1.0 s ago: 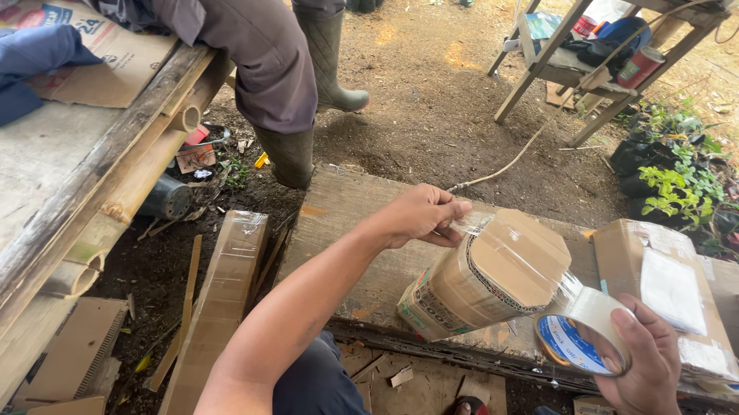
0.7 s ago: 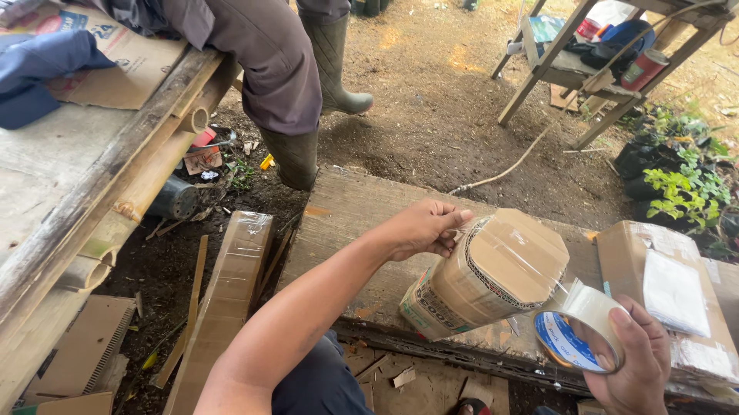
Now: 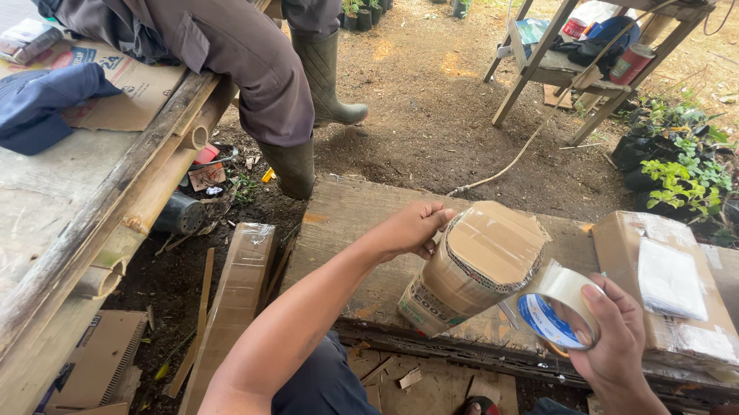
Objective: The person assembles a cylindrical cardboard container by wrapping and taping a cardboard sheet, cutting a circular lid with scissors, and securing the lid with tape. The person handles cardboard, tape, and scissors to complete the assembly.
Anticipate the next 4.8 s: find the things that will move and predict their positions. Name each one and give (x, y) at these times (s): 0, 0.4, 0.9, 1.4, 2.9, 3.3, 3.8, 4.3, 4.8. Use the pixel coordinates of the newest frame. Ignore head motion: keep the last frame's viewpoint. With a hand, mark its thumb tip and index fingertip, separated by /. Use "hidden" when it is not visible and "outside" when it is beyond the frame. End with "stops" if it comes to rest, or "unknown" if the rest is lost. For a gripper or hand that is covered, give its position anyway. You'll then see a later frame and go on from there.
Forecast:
cylindrical cardboard container: (471, 272) (471, 272) (467, 275) (489, 269) (493, 274) (481, 270) (483, 271) (468, 265) (483, 266)
roll of clear tape: (560, 309) (553, 306) (543, 311) (541, 311) (531, 320) (540, 319) (529, 326) (529, 325) (493, 335)
left hand: (453, 212)/(452, 229) (441, 218)/(435, 239) (468, 241)/(460, 197) (511, 305)/(536, 246) (521, 285)/(530, 225) (512, 284)/(531, 229) (519, 286)/(547, 259) (480, 325)/(510, 272) (501, 321)/(537, 277)
right hand: (591, 292)/(581, 291) (577, 284)/(572, 293) (556, 289)/(547, 304) (551, 295)/(543, 313) (531, 295)/(530, 321) (541, 298)/(539, 320) (529, 299)/(528, 320) (532, 305)/(524, 320) (531, 309)/(540, 216)

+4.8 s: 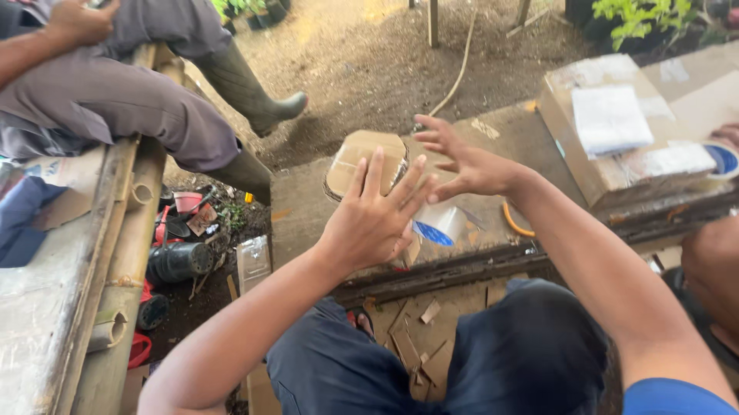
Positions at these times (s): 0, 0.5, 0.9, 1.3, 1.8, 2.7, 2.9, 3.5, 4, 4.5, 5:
cylindrical cardboard container: (369, 184) (366, 188) (357, 180) (354, 170) (356, 174) (342, 183) stops
roll of clear tape: (436, 225) (436, 225) (436, 225) (436, 225) (436, 225) (436, 225) (372, 257) (380, 258) (382, 256) (381, 260) (376, 261)
thin metal cutter blade: (471, 217) (471, 217) (471, 217) (471, 217) (471, 217) (471, 217) (461, 210) (460, 184) (403, 210) (401, 219) hidden
left hand: (405, 223)/(416, 173) (335, 164)/(334, 137) (300, 122)/(332, 112) (370, 202)/(309, 119) (367, 208)/(324, 129) (357, 246)/(315, 210) (377, 272)/(356, 234) (380, 270)/(367, 228) (382, 266)/(368, 228) (376, 272)/(372, 231) (372, 258)/(380, 230)
right hand: (427, 201)/(416, 118) (396, 209)/(351, 141) (368, 202)/(367, 120) (364, 192)/(374, 115) (371, 204)/(367, 124) (441, 204)/(448, 193) (451, 219)/(455, 200) (446, 165)/(450, 169) (398, 215)/(388, 198) (412, 220)/(397, 213) (407, 197)/(414, 147)

